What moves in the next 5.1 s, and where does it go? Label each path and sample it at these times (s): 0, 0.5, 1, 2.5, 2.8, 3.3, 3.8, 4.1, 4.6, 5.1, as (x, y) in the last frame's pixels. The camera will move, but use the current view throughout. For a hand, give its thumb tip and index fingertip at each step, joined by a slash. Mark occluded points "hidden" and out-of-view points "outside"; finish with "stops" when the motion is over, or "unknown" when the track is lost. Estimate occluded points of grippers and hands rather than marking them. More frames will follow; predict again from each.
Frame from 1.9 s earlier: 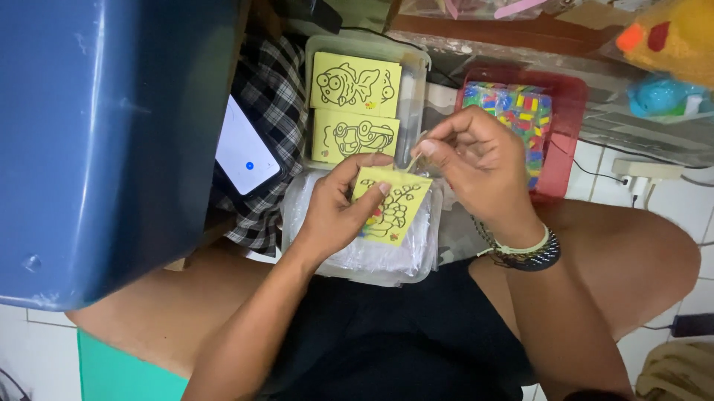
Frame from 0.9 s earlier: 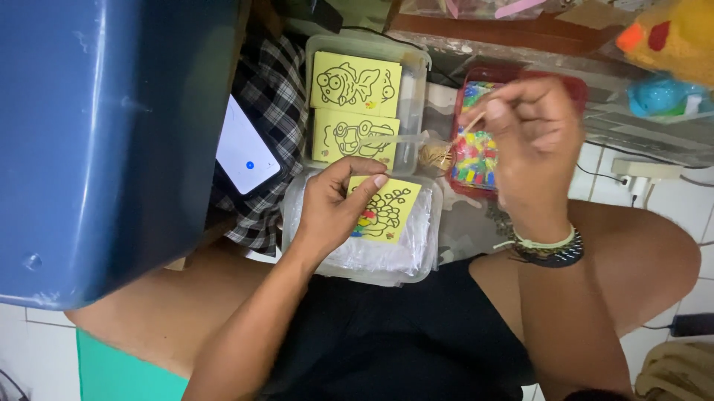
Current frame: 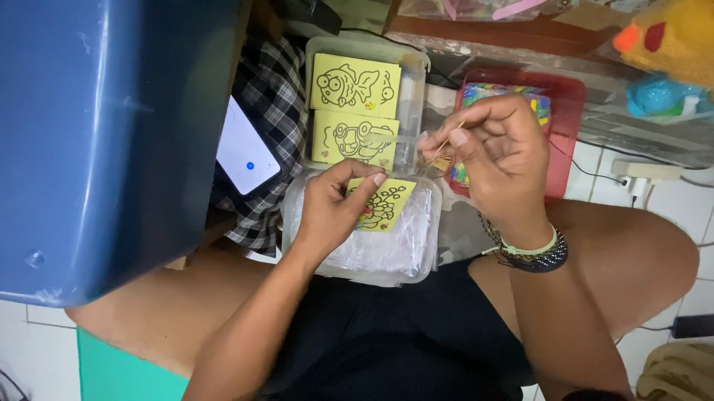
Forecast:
wooden toothpick: (446, 141) (440, 137) (435, 150) (397, 176) (394, 174) (397, 162) (440, 128) (405, 162) (404, 164) (396, 170)
left hand: (378, 180)/(378, 180) (375, 180)/(376, 177) (376, 179)/(377, 178) (388, 190)/(391, 180) (384, 187)/(389, 177) (373, 181)/(381, 164) (382, 187)/(385, 181) stops
right hand: (454, 134)/(471, 119) (441, 144)/(452, 129) (435, 145)/(437, 135) (399, 167)/(409, 162) (396, 167)/(407, 160) (406, 156)/(421, 154) (451, 116)/(474, 111) (410, 154)/(423, 143) (409, 159)/(425, 148) (404, 166)/(419, 156)

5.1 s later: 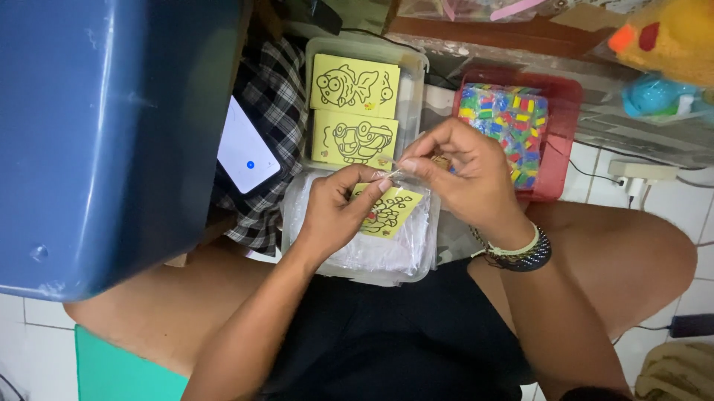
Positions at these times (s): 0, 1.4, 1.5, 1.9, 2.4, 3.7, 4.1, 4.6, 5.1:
yellow flower card in clear bag: (386, 211) (361, 148) (362, 149) (366, 154) (372, 156) (386, 182) (389, 176) hidden hidden
wooden toothpick: (396, 170) (463, 143) (462, 144) (451, 149) hidden hidden hidden hidden hidden
left hand: (384, 186)/(387, 182) (340, 148)/(341, 115) (340, 147)/(341, 114) (346, 151)/(346, 114) (357, 156)/(355, 118) (373, 172)/(373, 146) (355, 165)/(354, 166) (400, 207)/(397, 203) (388, 243)/(399, 224)
right hand: (404, 166)/(419, 156) (443, 139)/(453, 137) (450, 139)/(458, 137) (457, 140)/(463, 137) (447, 141)/(449, 134) (414, 166)/(408, 144) (414, 162)/(416, 148) (585, 173)/(592, 169) unknown

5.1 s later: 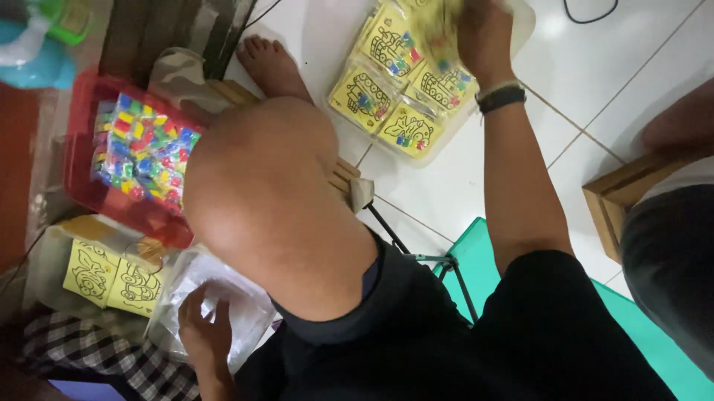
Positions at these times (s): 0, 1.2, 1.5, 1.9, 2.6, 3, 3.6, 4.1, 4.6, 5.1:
clear plastic bag: hidden hidden hidden (200, 305) (136, 377) outside outside outside outside outside
left hand: (225, 303)/(208, 285) (188, 314)/(173, 314) (188, 313)/(181, 305) (193, 307)/(191, 297) (131, 376)/(125, 370) outside outside outside outside outside

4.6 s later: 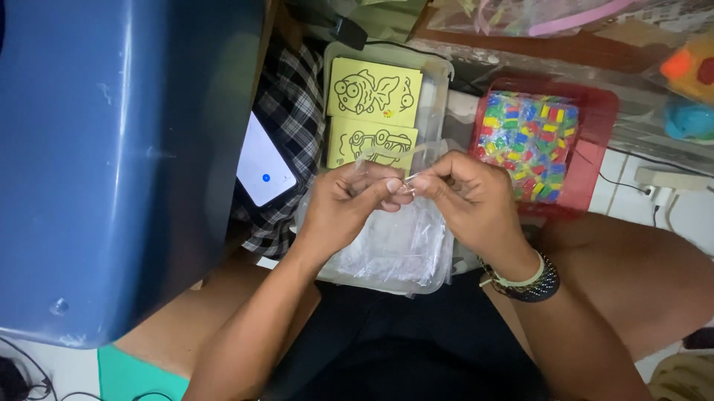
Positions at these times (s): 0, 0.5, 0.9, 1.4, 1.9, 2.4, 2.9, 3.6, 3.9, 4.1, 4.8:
clear plastic bag: (402, 178) (398, 178) (380, 177) (373, 167) (351, 133) (344, 130) (338, 132) (342, 145) (359, 146) (363, 150) (365, 149)
yellow car card: (373, 147) (373, 147) (373, 147) (373, 147) (373, 147) (373, 147) (374, 154) (391, 135) (384, 141) stops
left hand: (397, 183)/(399, 173) (399, 191)/(395, 182) (388, 196)/(391, 184) (373, 189)/(373, 178) (355, 158)/(350, 146) (351, 156)/(347, 145) (345, 156)/(341, 145) (355, 164)/(354, 154) (357, 168)/(358, 160) (361, 170)/(360, 161) (368, 169)/(367, 160)
right hand: (416, 176)/(420, 183) (409, 203)/(408, 177) (457, 154)/(449, 143) (485, 157)/(488, 152) (402, 157)/(399, 133) (393, 160)/(395, 135) (394, 155)/(396, 154) (437, 136)/(439, 127) (382, 191)/(400, 118) (377, 199)/(391, 123) (385, 194)/(400, 136)

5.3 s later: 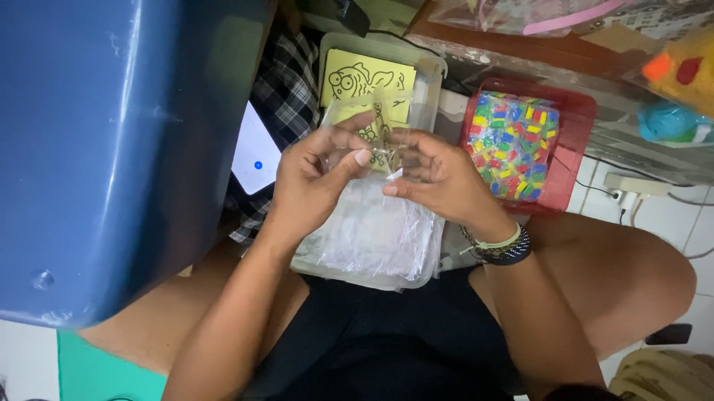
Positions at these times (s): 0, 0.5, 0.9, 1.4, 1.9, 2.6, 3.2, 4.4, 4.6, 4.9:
clear plastic bag: (366, 139) (356, 146) (370, 145) (341, 139) (352, 157) (351, 160) (346, 164) (342, 164) stops
yellow car card: (382, 140) (383, 156) (381, 143) (380, 139) (367, 180) (367, 186) (363, 185) (365, 182) (367, 184) (368, 173)
left hand: (370, 155)/(368, 148) (367, 160)/(368, 157) (374, 164)/(373, 164) (354, 145)/(356, 141) (365, 156)/(370, 158) (365, 159)/(364, 160) (382, 191)/(353, 170) (375, 170)/(365, 164) (369, 170)/(372, 159) (378, 187)/(346, 168)
right hand: (384, 193)/(390, 137) (393, 196)/(387, 150) (381, 192)/(393, 122) (403, 148)/(411, 118) (372, 210)/(386, 125) (368, 213)/(383, 137) (370, 223)/(379, 146) (368, 224)/(373, 152) (370, 224)/(370, 159) (373, 216)/(369, 168)

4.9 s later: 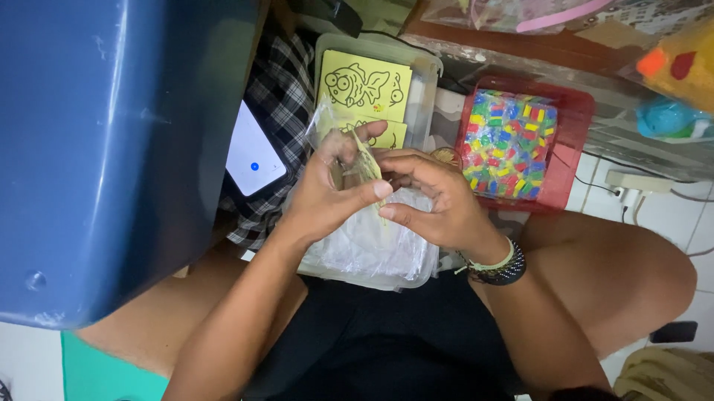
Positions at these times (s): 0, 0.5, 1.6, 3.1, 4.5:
clear plastic bag: (344, 162) (349, 165) (330, 124) (373, 125) (384, 188)
yellow car card: (373, 173) (380, 167) (407, 155) (433, 159) (437, 170)
left hand: (383, 184)/(350, 164) (389, 194)/(372, 151) (381, 146)/(340, 156) (373, 143)/(381, 130) (403, 183)/(411, 167)
right hand: (377, 213)/(374, 164) (381, 225)/(388, 138) (439, 146)/(434, 154) (466, 165)/(466, 148) (479, 142)/(466, 124)

